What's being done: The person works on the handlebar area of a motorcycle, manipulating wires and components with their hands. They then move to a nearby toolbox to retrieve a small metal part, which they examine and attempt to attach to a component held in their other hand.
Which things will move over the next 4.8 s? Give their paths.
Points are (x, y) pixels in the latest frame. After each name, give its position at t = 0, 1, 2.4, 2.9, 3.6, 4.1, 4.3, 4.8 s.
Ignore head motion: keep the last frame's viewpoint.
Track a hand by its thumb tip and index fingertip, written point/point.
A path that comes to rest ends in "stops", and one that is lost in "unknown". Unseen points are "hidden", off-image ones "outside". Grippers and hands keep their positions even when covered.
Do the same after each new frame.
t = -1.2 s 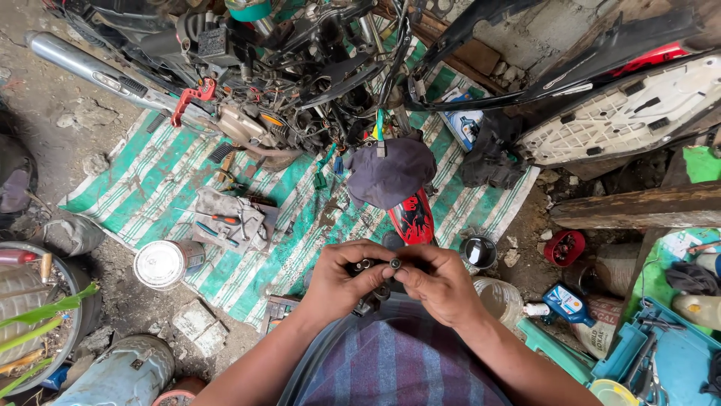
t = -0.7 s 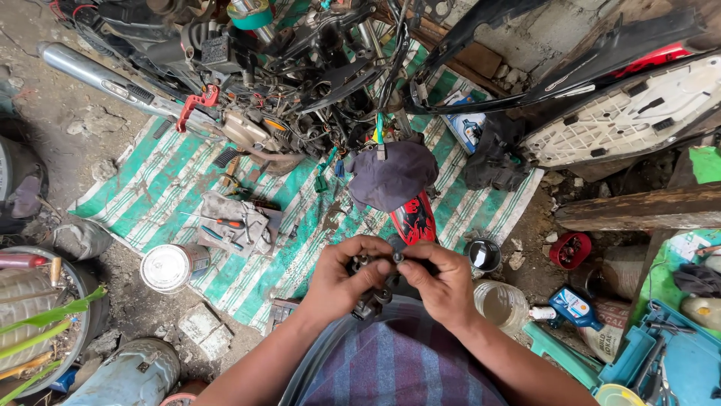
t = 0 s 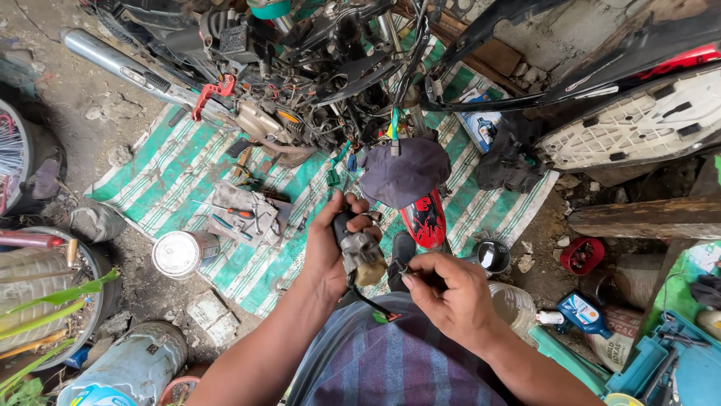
black and grey ignition switch assembly: (358, 248) (373, 279) (231, 266) (204, 291) (178, 300) (176, 245) (195, 276) (238, 306)
small metal socket: (404, 272) (413, 237) hidden hidden hidden hidden hidden hidden
orange-handled pliers: hidden hidden (258, 293) hidden hidden hidden hidden (297, 320)
left hand: (342, 193)/(348, 203) (402, 243)/(408, 218) (203, 225)/(213, 222) (163, 267)/(172, 260) (142, 280)/(147, 274) (169, 221)/(174, 216) (185, 259)/(189, 253) (238, 293)/(242, 290)
right hand: (406, 279)/(410, 269) (422, 244)/(411, 238) (403, 285)/(394, 293) (374, 265)/(377, 266) (336, 242)/(339, 247) (287, 248)/(294, 248) (293, 266)/(299, 263) (315, 338)/(323, 314)

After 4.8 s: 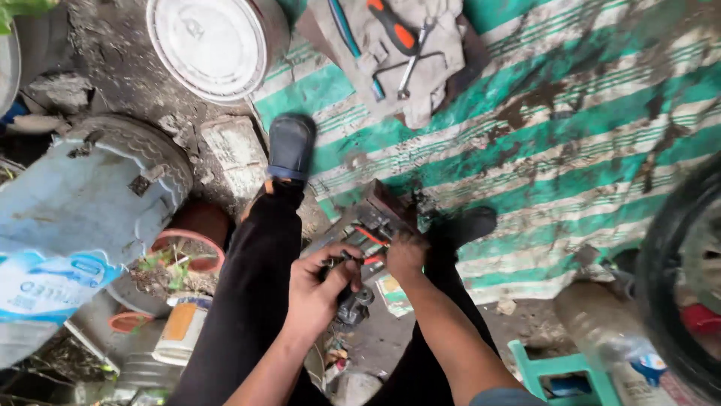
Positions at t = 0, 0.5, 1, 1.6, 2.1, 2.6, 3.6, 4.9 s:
black and grey ignition switch assembly: (350, 299) (327, 289) (311, 291) (300, 283) (326, 291) (344, 269) (363, 253) (142, 383)
small metal socket: hidden hidden hidden (436, 23) (440, 18) (409, 14) stops
orange-handled pliers: (374, 245) (384, 205) (385, 9) (386, 19) stops
small slatted stool: (358, 235) (358, 235) (358, 235) (358, 235) (358, 235) (358, 235) (401, 216) (385, 225)
paint bucket with white lid: (216, 39) (216, 39) (216, 39) (216, 39) (216, 39) (216, 39) (216, 39) (295, 199)
left hand: (353, 263)/(362, 259) (331, 255)/(337, 250) (315, 250)/(322, 247) (302, 242)/(310, 239) (333, 254)/(339, 250) (349, 236)/(362, 229) (367, 212)/(373, 209) (119, 336)/(153, 310)
right hand: (375, 258)/(400, 235) (394, 211)/(409, 205) (388, 13)/(423, 36) (425, 51)/(436, 38) (430, 42)/(435, 42) (445, 31)/(445, 21) (443, 197)/(452, 189) (332, 246)/(348, 234)

